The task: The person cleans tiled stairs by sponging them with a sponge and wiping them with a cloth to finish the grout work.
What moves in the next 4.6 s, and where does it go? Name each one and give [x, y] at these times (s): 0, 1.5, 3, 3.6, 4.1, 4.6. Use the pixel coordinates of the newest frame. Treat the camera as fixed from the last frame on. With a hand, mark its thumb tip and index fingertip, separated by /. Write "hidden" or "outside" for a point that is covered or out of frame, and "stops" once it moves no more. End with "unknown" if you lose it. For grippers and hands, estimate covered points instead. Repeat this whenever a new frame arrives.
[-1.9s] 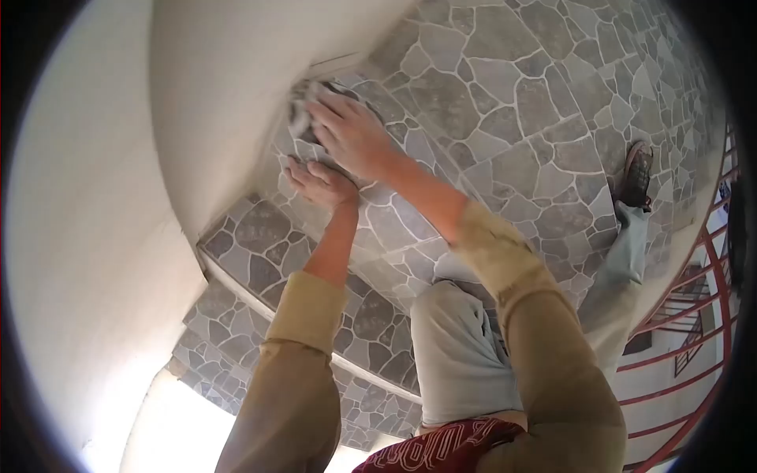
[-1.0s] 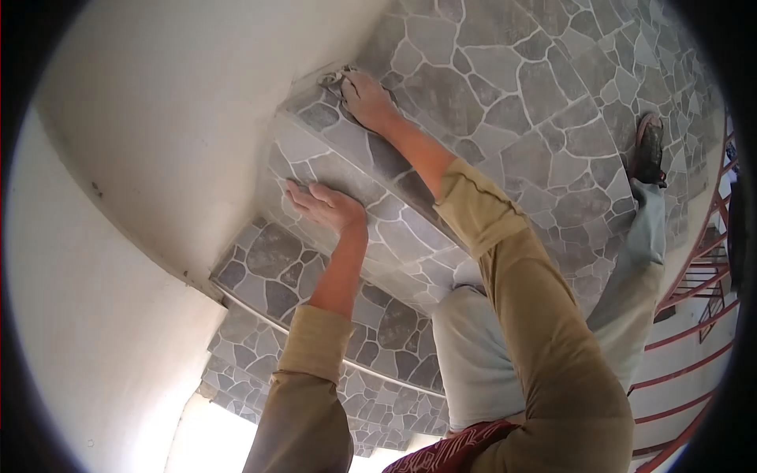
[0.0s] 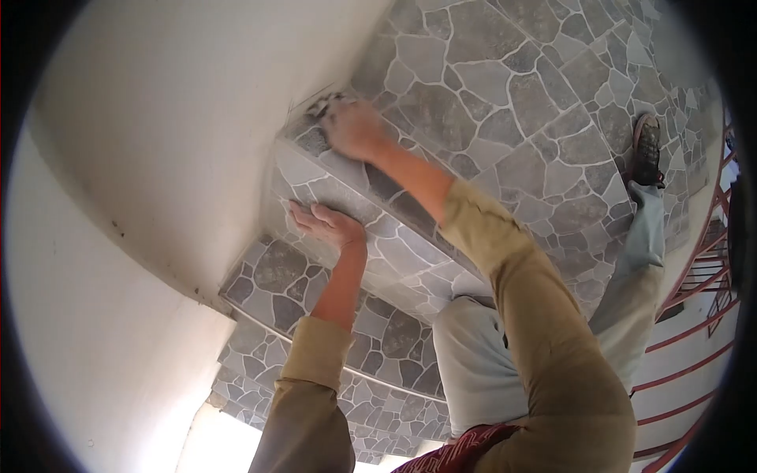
black and white patterned cloth: [328, 109] [357, 142] [475, 232] [450, 264] [316, 166] hidden
right hand: [324, 119]/[332, 110] [369, 159]/[361, 139] [468, 226]/[462, 212] [447, 271]/[447, 233] [338, 195]/[328, 179] [333, 188]/[334, 162]

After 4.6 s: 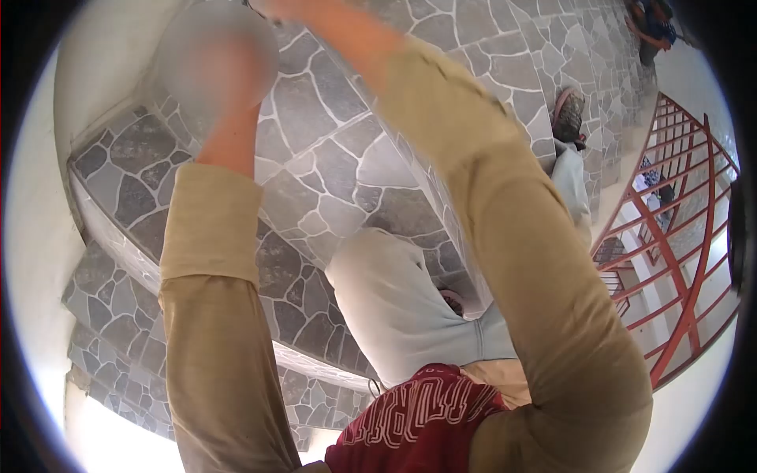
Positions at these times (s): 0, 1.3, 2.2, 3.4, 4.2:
black and white patterned cloth: hidden [308, 20] [458, 207] [420, 135] [454, 208]
right hand: outside outside [436, 206]/[432, 191] [418, 143]/[415, 128] [441, 203]/[439, 195]

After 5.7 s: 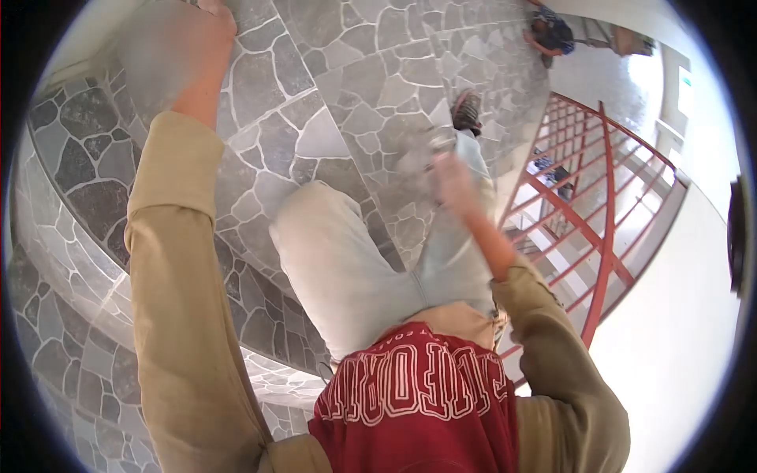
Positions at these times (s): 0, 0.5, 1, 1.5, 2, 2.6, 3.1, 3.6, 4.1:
black and white patterned cloth: [435, 154] [391, 141] [353, 131] [385, 241] [403, 264] [401, 263] [345, 173] [380, 239] [409, 282]
left hand: outside/[176, 2] outside/[178, 3] [280, 28]/[237, 11] [267, 34]/[236, 13] [279, 36]/[240, 16] [282, 35]/[242, 16] [241, 29]/[214, 11] [217, 31]/[204, 7] [222, 23]/[217, 14]
right hand: [442, 175]/[438, 166] [484, 253]/[480, 252] [351, 147]/[343, 140] [375, 253]/[372, 247] [394, 265]/[392, 259] [392, 272]/[388, 261] [350, 216]/[349, 197] [368, 238]/[366, 226] [404, 279]/[401, 278]

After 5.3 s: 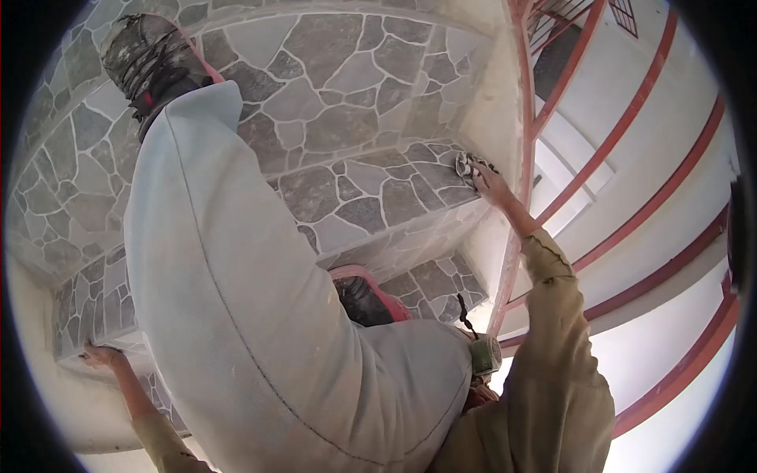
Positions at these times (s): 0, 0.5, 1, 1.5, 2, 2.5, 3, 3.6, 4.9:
black and white patterned cloth: [471, 167] [306, 186] [464, 175] [439, 183] [411, 193] [378, 105] hidden hidden [72, 325]
left hand: [86, 338]/[81, 346] [85, 337]/[81, 339] [86, 339]/[80, 346] [88, 332]/[78, 338] [85, 338]/[79, 351] [84, 340]/[78, 356] [84, 352]/[78, 369] [148, 412]/[143, 421] [75, 363]/[78, 367]
right hand: [469, 170]/[469, 159] [304, 224]/[298, 205] [442, 184]/[441, 183] [280, 265]/[268, 254] [403, 202]/[404, 195] [372, 122]/[372, 110] unknown

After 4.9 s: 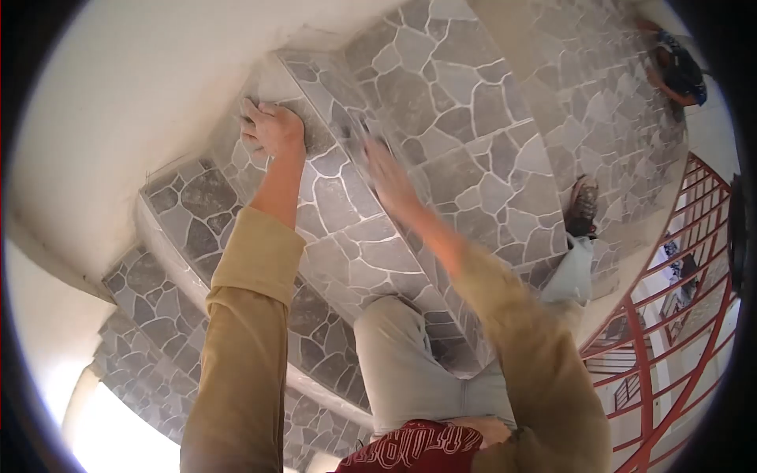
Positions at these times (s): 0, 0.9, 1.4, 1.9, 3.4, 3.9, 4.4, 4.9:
black and white patterned cloth: [362, 142] [322, 59] [293, 61] [317, 55] [423, 253] [375, 202] [379, 166] [370, 164]
right hand: [369, 162]/[367, 143] [317, 69]/[318, 62] [309, 61]/[312, 59] [322, 59]/[329, 59] [420, 236]/[419, 228] [367, 185]/[371, 160] [366, 154]/[374, 131] [376, 176]/[379, 153]

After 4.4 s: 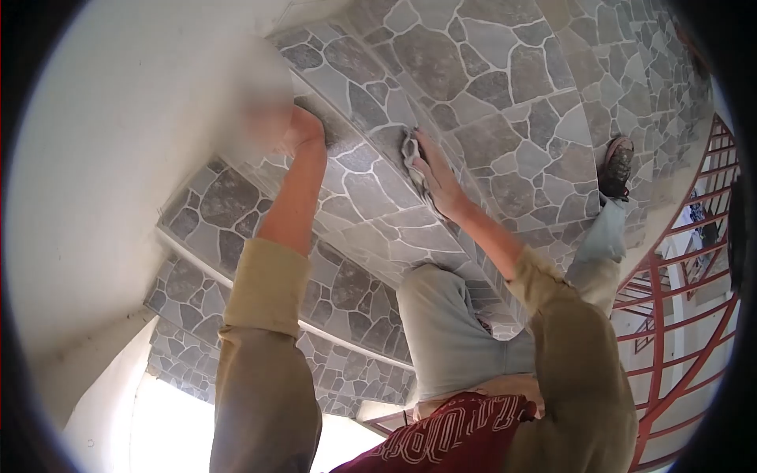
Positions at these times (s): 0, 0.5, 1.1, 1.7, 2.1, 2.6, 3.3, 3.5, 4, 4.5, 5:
black and white patterned cloth: [414, 156] [403, 154] [341, 114] [291, 75] [475, 268] [352, 120] [404, 164] [400, 158] [395, 154] [345, 99] [366, 120]
left hand: [265, 102]/[242, 103] [266, 103]/[245, 105] [292, 131]/[264, 122] [291, 133]/[262, 126] [293, 130]/[267, 121] stops
right hand: [397, 145]/[402, 113] [412, 169]/[411, 137] [342, 130]/[345, 95] [277, 102]/[292, 70] [459, 264]/[473, 230] [348, 133]/[349, 90] [409, 171]/[398, 141] [410, 175]/[396, 148] [398, 162]/[383, 140] [365, 121]/[350, 99] [384, 146]/[369, 124]

